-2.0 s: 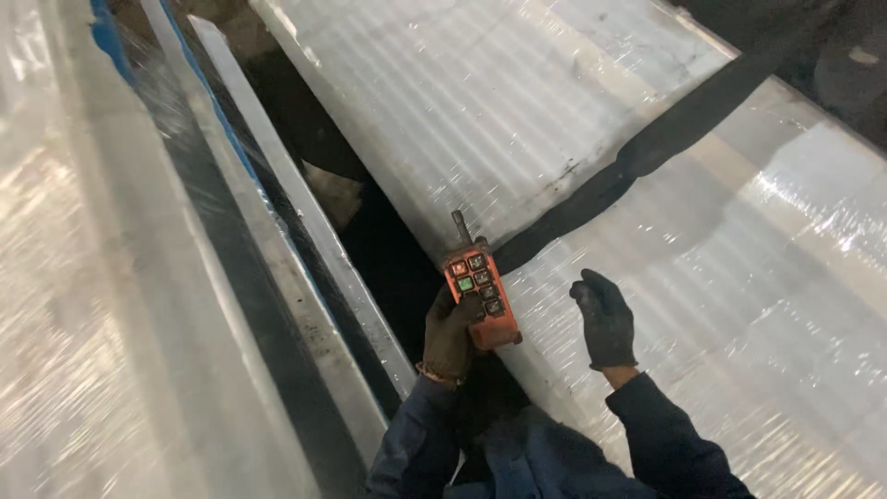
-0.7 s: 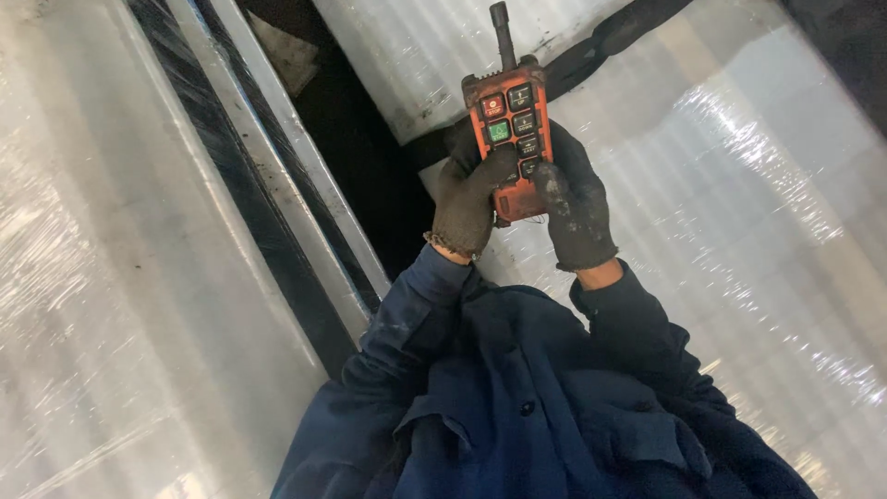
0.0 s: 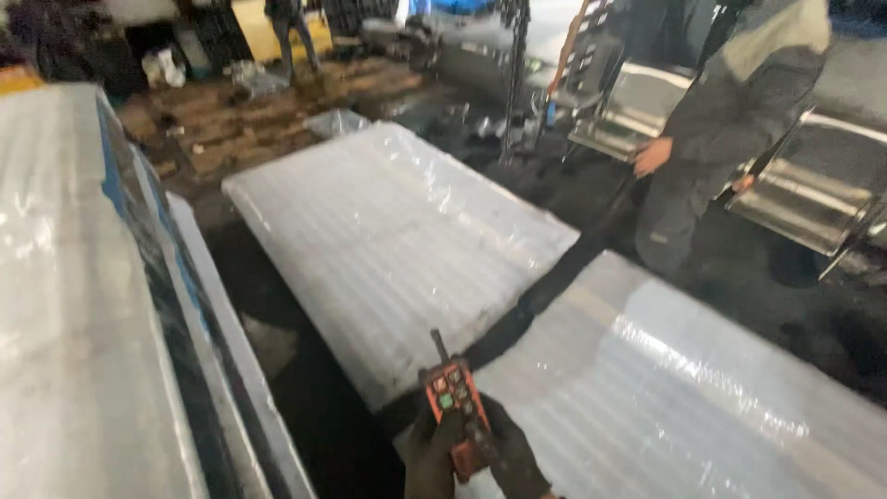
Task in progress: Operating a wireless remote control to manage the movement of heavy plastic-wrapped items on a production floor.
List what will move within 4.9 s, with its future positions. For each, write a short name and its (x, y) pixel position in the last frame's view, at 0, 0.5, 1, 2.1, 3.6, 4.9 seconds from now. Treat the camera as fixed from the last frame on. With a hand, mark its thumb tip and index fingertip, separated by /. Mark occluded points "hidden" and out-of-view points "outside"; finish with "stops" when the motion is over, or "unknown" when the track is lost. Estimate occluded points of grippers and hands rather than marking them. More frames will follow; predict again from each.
orange wireless remote control: (459, 416) (454, 369) (450, 330) (442, 393) (427, 394) (431, 406)

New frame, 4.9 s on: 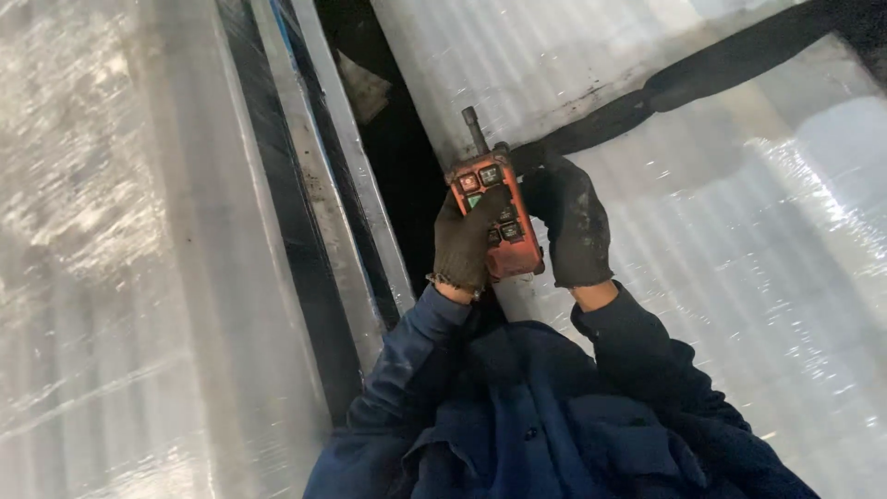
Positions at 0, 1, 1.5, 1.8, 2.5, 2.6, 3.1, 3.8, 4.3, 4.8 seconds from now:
orange wireless remote control: (496, 215) (497, 225) (506, 226) (506, 233) (517, 235) (516, 235) (509, 243) (509, 240) (514, 242) (506, 250)
left hand: (495, 193)/(492, 174) (498, 204)/(495, 184) (507, 205)/(507, 190) (510, 210)/(509, 197) (521, 209)/(522, 197) (520, 211)/(522, 199) (516, 217)/(516, 207) (512, 216)/(515, 207) (520, 217)/(521, 207) (507, 228)/(509, 215)
right hand: (562, 183)/(548, 159) (572, 179)/(542, 155) (587, 180)/(554, 155) (603, 172)/(580, 142) (597, 173)/(573, 148) (593, 173)/(572, 149) (606, 174)/(578, 152) (602, 171)/(568, 156) (594, 179)/(566, 158) (578, 196)/(558, 178)

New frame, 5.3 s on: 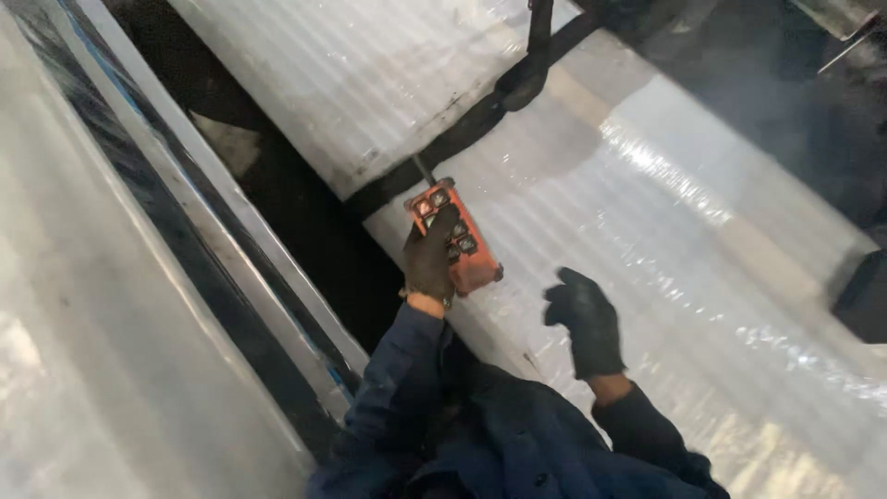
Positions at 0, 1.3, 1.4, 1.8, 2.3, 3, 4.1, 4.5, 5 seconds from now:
orange wireless remote control: (455, 238) (373, 178) (368, 157) (394, 149) (418, 186) (519, 232) (523, 195) (510, 256) (530, 329)
left hand: (447, 208)/(449, 199) (352, 145)/(371, 152) (347, 126)/(366, 134) (387, 118)/(400, 128) (427, 169)/(433, 179) (529, 208)/(534, 222) (507, 161)/(512, 174) (483, 223)/(494, 225) (500, 296)/(513, 294)
right hand: (581, 286)/(563, 270) (468, 201)/(468, 185) (469, 194)/(470, 182) (499, 207)/(507, 204) (521, 200)/(529, 195) (647, 344)/(648, 344) (622, 206)/(613, 203) (610, 216)/(587, 216) (626, 254)/(598, 254)

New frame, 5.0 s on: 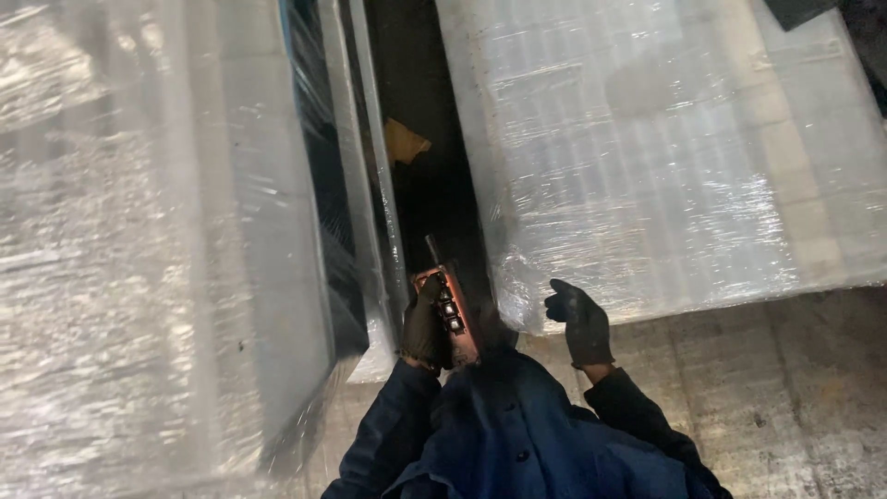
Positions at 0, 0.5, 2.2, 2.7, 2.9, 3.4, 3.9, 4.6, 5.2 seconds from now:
orange wireless remote control: (446, 316) (461, 329) (463, 270) (463, 264) (462, 266) (460, 294) (463, 310) (472, 323) (478, 290)
left hand: (433, 279)/(450, 282) (445, 293)/(462, 293) (453, 255)/(462, 252) (466, 253)/(466, 239) (463, 251)/(461, 238) (457, 280)/(462, 269) (458, 291)/(467, 279) (462, 294)/(472, 305) (467, 270)/(480, 264)
right hand: (572, 294)/(555, 281) (560, 321)/(543, 308) (463, 329)/(475, 300) (478, 297)/(487, 267) unknown

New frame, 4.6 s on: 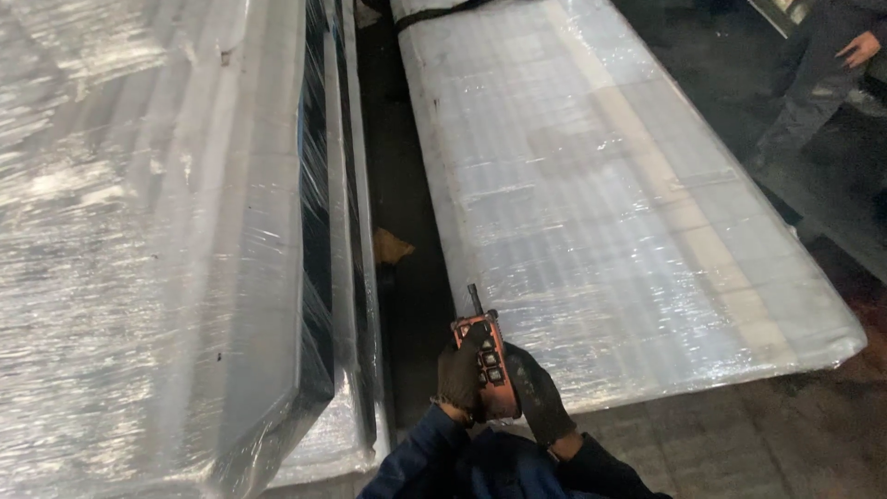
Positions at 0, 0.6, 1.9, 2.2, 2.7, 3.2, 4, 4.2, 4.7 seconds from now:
orange wireless remote control: (486, 365) (490, 329) (488, 334) (483, 332) hidden hidden (495, 349) (496, 351) (498, 356)
left hand: (478, 328)/(486, 344) (481, 299)/(491, 299) (489, 309)/(489, 312) (489, 319)/(486, 309) unknown
right hand: (514, 365)/(503, 346) (510, 343)/(507, 317) unknown

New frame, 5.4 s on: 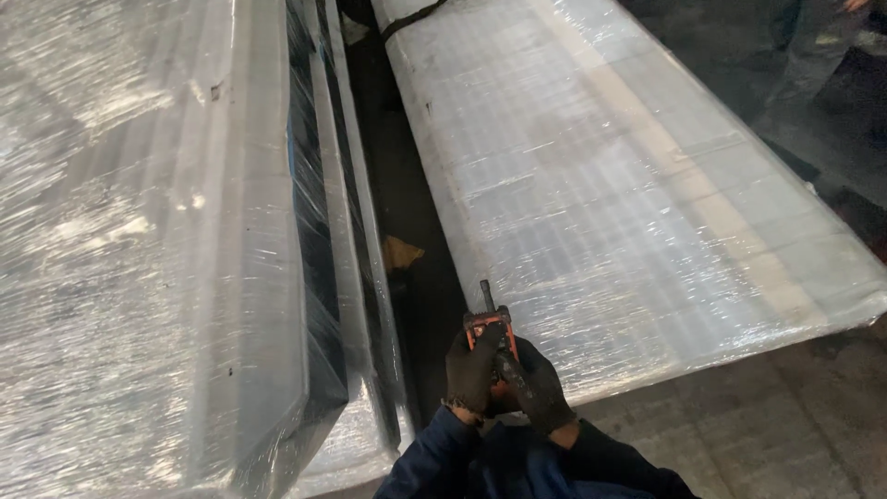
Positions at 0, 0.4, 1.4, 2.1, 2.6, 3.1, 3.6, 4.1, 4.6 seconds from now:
orange wireless remote control: (495, 353) (494, 354) (495, 358) (487, 350) (478, 336) (476, 389) (482, 433) (490, 374) (497, 374)
left hand: (495, 328)/(498, 323) (493, 329)/(498, 324) (493, 333)/(496, 332) (479, 315)/(485, 313) (473, 302)/(475, 305) (460, 366)/(463, 367) (472, 434)/(473, 430) (475, 352)/(486, 351) (488, 352)/(492, 351)
right hand: (502, 362)/(501, 339) (502, 361)/(502, 341) (503, 365)/(502, 344) (541, 331)/(521, 318) (547, 341)/(542, 328) (534, 339)/(547, 327) (516, 339)/(526, 315) (510, 342)/(515, 321) (508, 317)/(513, 300)

